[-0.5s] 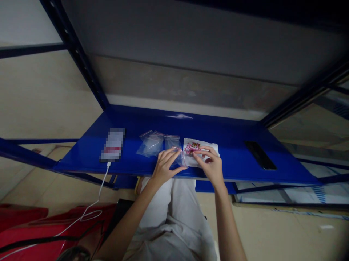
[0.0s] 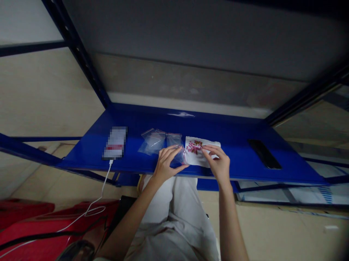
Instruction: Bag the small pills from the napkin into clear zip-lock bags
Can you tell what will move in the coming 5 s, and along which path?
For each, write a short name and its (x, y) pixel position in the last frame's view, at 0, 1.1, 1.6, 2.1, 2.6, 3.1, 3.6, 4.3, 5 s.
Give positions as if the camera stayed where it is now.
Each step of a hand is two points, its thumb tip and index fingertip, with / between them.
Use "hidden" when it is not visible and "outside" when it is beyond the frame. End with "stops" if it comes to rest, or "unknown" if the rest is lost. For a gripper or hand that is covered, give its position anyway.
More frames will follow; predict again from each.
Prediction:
left hand: (187, 165)/(182, 148) (185, 163)/(180, 149) (181, 162)/(173, 147) (184, 162)/(177, 148) stops
right hand: (204, 150)/(202, 148) (186, 158)/(184, 156) (208, 149)/(208, 148) (204, 147)/(205, 148) (183, 157)/(181, 153) (206, 147)/(205, 146) (199, 148)/(200, 148) (199, 148)/(200, 148) (191, 150)/(190, 149)

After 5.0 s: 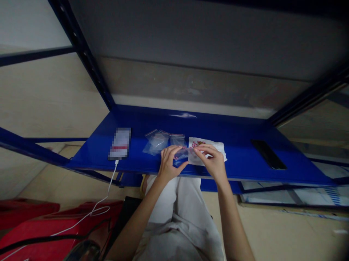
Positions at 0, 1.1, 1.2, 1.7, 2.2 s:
small clear zip-lock bag with red seal: (183, 154) (181, 149) (179, 148) (177, 150) (173, 159)
left hand: (188, 162)/(182, 148) (175, 149)/(174, 145) (181, 153)/(168, 140) (180, 153)/(175, 144) (168, 155)/(176, 148)
right hand: (196, 150)/(194, 149) (190, 147)/(188, 148) (188, 148)/(187, 147) (192, 143)/(191, 142) (187, 145)/(187, 145)

